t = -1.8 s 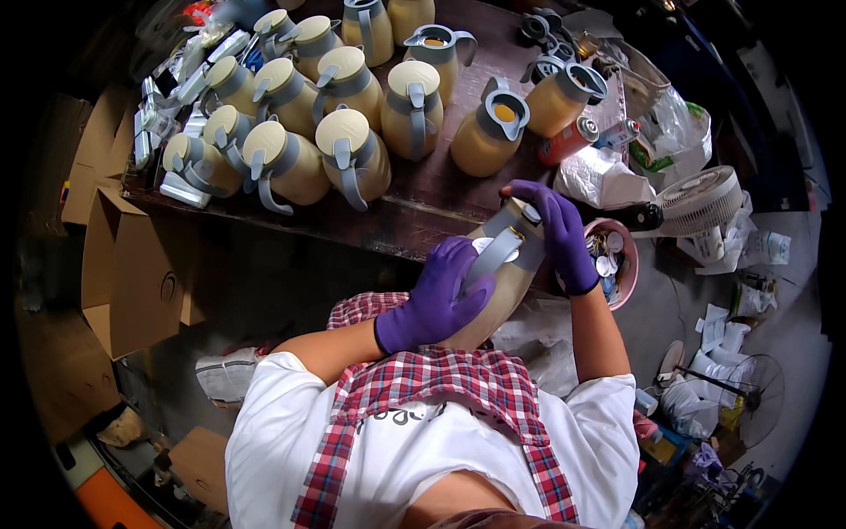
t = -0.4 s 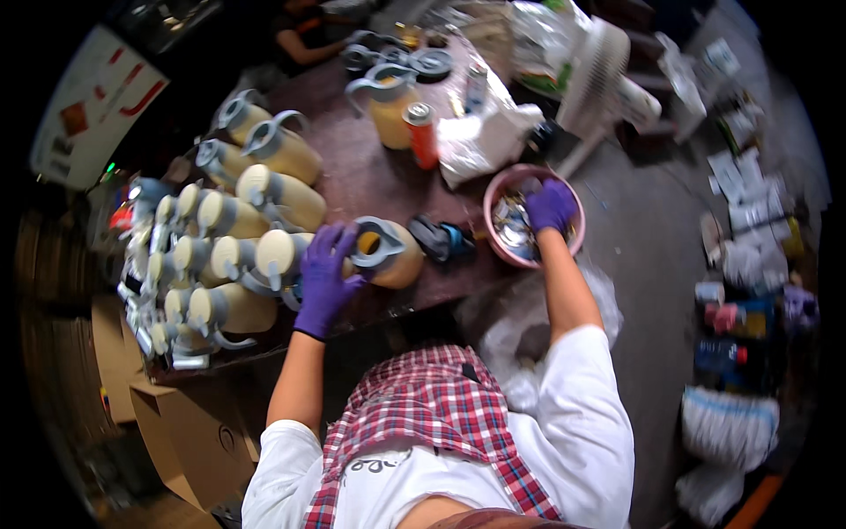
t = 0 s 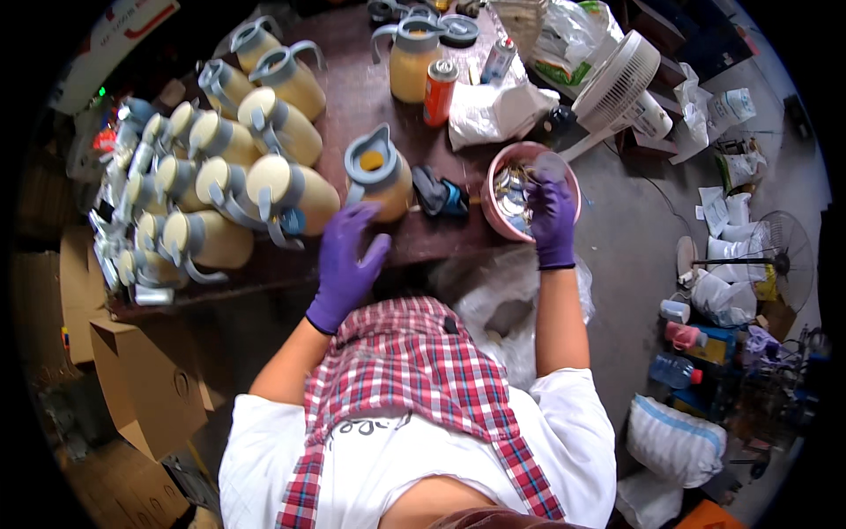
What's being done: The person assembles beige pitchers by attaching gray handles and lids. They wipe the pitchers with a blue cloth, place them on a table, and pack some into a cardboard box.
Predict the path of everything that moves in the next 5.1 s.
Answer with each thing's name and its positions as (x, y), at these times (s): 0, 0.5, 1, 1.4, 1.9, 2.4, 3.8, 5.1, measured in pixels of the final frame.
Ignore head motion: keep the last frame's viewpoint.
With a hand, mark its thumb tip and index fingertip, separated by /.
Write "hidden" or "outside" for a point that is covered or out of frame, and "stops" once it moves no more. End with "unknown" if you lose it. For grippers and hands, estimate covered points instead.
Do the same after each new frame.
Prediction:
beige pitcher with gray rim and handle: (378, 175) (378, 175) (378, 175) (362, 171) (368, 173) (372, 178) (350, 207) (363, 206)
small translucent plastic piece: (549, 168) (376, 244) (367, 218) (353, 207) hidden hidden hidden hidden
round beige pitcher lid: hidden hidden hidden hidden hidden hidden (502, 315) (472, 241)
left hand: (387, 239)/(377, 202) (368, 239)/(373, 231) (349, 214)/(353, 208) (333, 207)/(345, 190) (344, 210)/(356, 198) (318, 151)/(342, 133) (332, 233)/(316, 220) (420, 289)/(424, 254)
right hand: (542, 180)/(536, 173) (394, 234)/(385, 222) (401, 226)/(400, 215) (360, 209)/(361, 193) (359, 213)/(359, 193) (356, 214)/(352, 175) (511, 317)/(516, 311) (465, 217)/(463, 198)

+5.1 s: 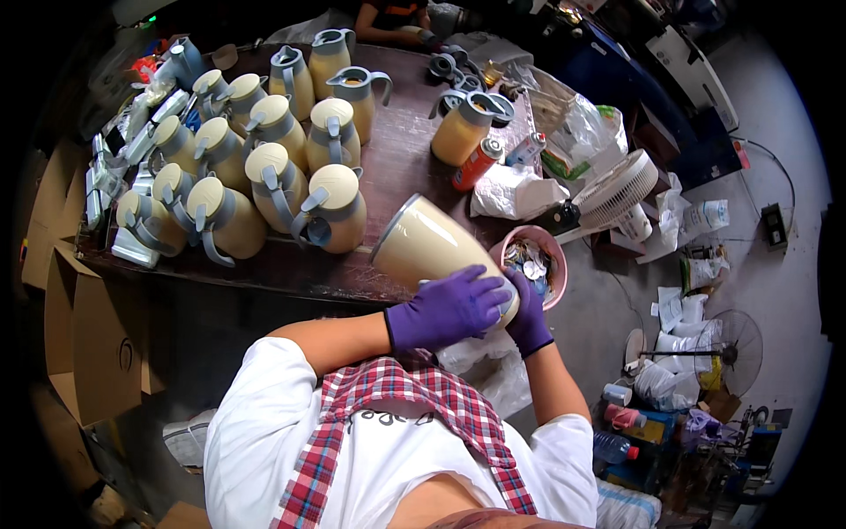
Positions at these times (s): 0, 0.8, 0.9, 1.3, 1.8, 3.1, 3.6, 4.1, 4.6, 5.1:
beige pitcher with gray rim and handle: (436, 254) (449, 312) (460, 313) (418, 209) (363, 222) hidden hidden hidden hidden hidden
round beige pitcher lid: (510, 302) (510, 276) (498, 270) (461, 183) (386, 199) hidden hidden hidden hidden hidden
clear plastic bag: hidden hidden hidden hidden hidden (155, 218) (137, 224) (98, 187) (114, 197) (90, 227)
left hand: (486, 329)/(499, 304) (481, 291)/(478, 267) (481, 317)/(479, 280) (427, 251)/(420, 226) (374, 276)/(368, 255) (135, 355)/(135, 348) (121, 257)/(123, 250) (97, 214)/(102, 209) (117, 197)/(121, 203) (94, 246)/(99, 243)
right hand: (512, 283)/(509, 268) (519, 265)/(507, 243) (507, 262)/(497, 242) (482, 205)/(479, 190) (412, 250)/(418, 233) (151, 224)/(157, 223) (142, 213)/(144, 217) (104, 200)/(107, 201) (109, 216)/(112, 216) (94, 221)/(99, 223)

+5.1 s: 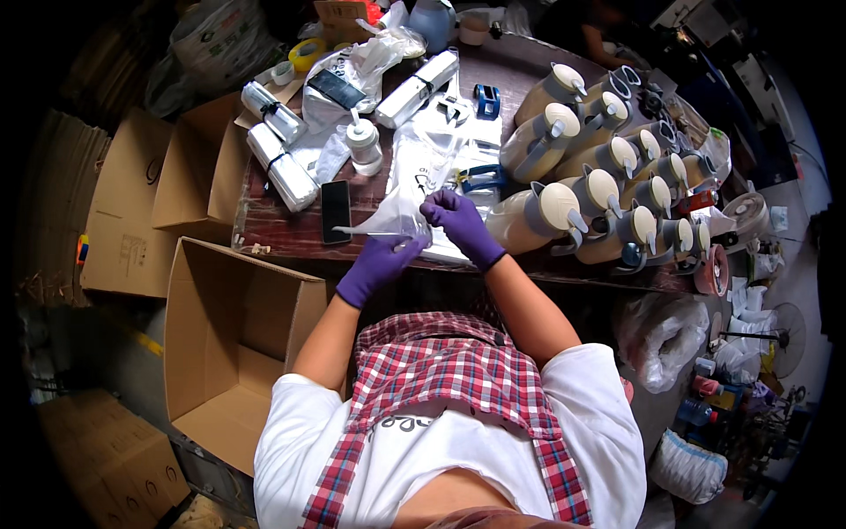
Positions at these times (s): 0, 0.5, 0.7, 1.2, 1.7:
clear plastic bag: (394, 216) (405, 212) (413, 216) (405, 240) (400, 244)
left hand: (417, 246)/(411, 240) (408, 242)/(407, 233) (416, 234)/(417, 219) (434, 262)/(432, 258) (432, 256)/(434, 242)
right hand: (420, 209)/(421, 211) (452, 221)/(451, 227) (454, 233)/(453, 232) (464, 261)/(466, 261) (477, 286)/(483, 254)

